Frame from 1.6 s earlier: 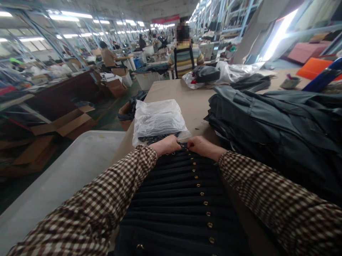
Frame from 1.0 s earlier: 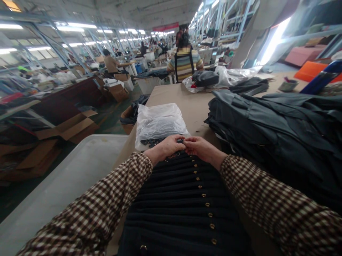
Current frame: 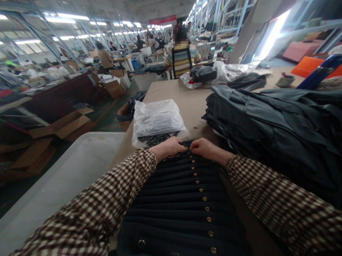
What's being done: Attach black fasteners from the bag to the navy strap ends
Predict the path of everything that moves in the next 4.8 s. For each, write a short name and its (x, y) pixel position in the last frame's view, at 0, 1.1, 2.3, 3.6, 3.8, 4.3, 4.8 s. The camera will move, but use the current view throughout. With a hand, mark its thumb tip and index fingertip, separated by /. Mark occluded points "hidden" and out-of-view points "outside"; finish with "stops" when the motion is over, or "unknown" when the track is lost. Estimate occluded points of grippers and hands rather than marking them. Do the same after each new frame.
handful of black fasteners with gold clasps: (176, 154) (175, 153) (176, 156) (176, 156) (175, 156) (177, 159) (176, 167)
left hand: (185, 151)/(183, 152) (188, 139)/(184, 147) (186, 154)/(184, 156) (183, 151)/(179, 153) (185, 143)/(183, 148) (185, 144)/(185, 149) (190, 156)/(187, 159)
right hand: (193, 151)/(190, 153) (180, 146)/(181, 146) (195, 154)/(192, 156) (192, 152)/(191, 154) (180, 155)/(183, 155) (182, 157)/(183, 156) (195, 158)/(196, 160)

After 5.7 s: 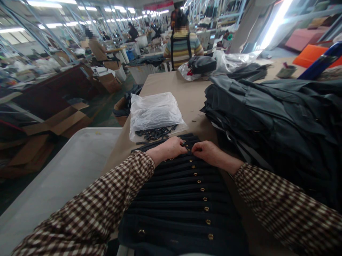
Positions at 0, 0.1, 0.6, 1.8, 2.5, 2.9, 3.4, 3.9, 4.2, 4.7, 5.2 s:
handful of black fasteners with gold clasps: (175, 156) (175, 156) (176, 153) (171, 166) (177, 163) (177, 155) (172, 170) (171, 170) (174, 170) stops
left hand: (186, 152)/(184, 154) (187, 152)/(184, 154) (183, 152)/(179, 153) (187, 157)/(185, 159) (185, 159)/(184, 162) (183, 157)/(180, 160) (191, 161)/(186, 162) (189, 158)/(187, 158) (192, 157)/(187, 160) (192, 158)/(190, 164) (189, 166)/(187, 169)
right hand: (196, 153)/(192, 155) (196, 153)/(192, 155) (196, 151)/(193, 153) (193, 157)/(189, 157) (196, 159)/(193, 161) (187, 153)/(184, 153) (184, 152)/(186, 151) (192, 148)/(196, 146) (187, 155)/(189, 154) (196, 158)/(191, 162) (195, 163)/(193, 166)

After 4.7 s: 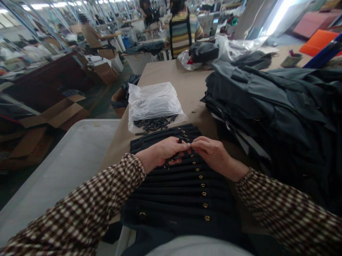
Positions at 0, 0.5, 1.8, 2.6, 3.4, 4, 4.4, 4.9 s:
handful of black fasteners with gold clasps: (172, 159) (174, 160) (171, 162) (176, 170) (182, 165) (179, 161) (183, 158) (175, 179)
left hand: (191, 147)/(189, 152) (188, 155)/(186, 158) (188, 150)/(184, 153) (196, 156)/(191, 158) (189, 160)/(186, 164) (184, 159)/(181, 163) (190, 159)/(188, 159) (200, 159)/(195, 167)
right hand: (195, 147)/(190, 150) (194, 152)/(192, 155) (184, 156)/(183, 145) (193, 154)/(194, 154) (199, 160)/(194, 162) (199, 159)/(196, 163) (185, 155)/(183, 154) (200, 161)/(196, 164)

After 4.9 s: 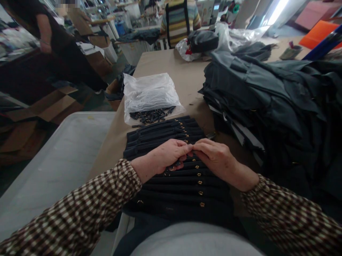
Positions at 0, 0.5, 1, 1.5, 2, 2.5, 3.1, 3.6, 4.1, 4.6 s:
handful of black fasteners with gold clasps: (172, 167) hidden hidden hidden (177, 167) hidden hidden (178, 171) (185, 171) (185, 169)
left hand: (196, 148)/(191, 156) (189, 157)/(186, 162) (186, 156)/(183, 161) (193, 133)/(195, 139) (195, 147)/(192, 152) (195, 164)/(191, 168) (191, 164)/(188, 170) (196, 138)/(193, 154) (193, 136)/(198, 153) (191, 132)/(196, 150)
right hand: (196, 151)/(192, 153) (200, 157)/(195, 159) (199, 157)/(198, 162) (185, 144)/(177, 144) (195, 145)/(197, 146) (203, 165)/(200, 167) (202, 164)/(200, 167) (185, 162)/(186, 160) (185, 157)/(186, 158) (185, 158)/(187, 157)

